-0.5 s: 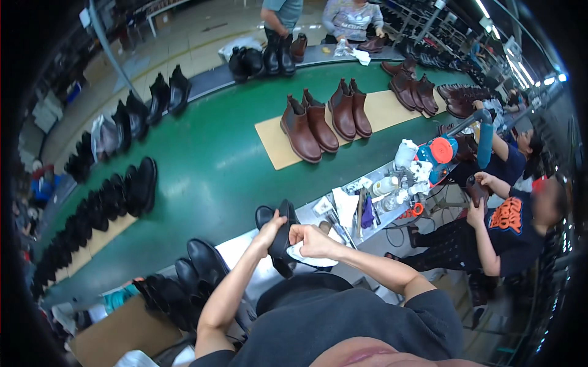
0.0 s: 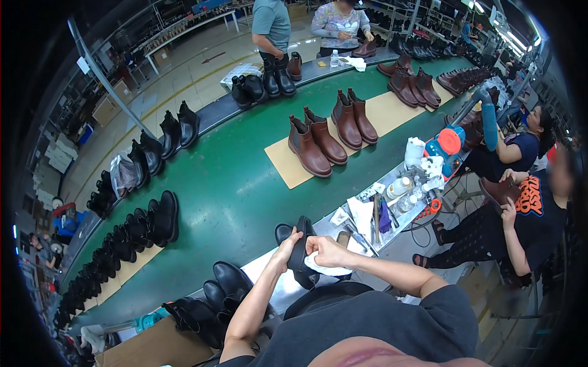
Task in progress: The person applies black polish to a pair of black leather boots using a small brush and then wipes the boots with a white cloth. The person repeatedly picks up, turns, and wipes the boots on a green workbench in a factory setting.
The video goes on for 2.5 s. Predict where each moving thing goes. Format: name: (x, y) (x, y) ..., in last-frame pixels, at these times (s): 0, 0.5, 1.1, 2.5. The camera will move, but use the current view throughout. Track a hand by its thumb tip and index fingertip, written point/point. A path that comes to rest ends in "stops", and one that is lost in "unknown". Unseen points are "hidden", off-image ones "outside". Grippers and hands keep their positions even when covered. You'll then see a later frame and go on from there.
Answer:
white cloth: (326, 267) (326, 267) (328, 268) (333, 256)
right hand: (313, 258)/(311, 253) (314, 259)/(310, 254) (316, 257)/(312, 256) (318, 247)/(316, 244)

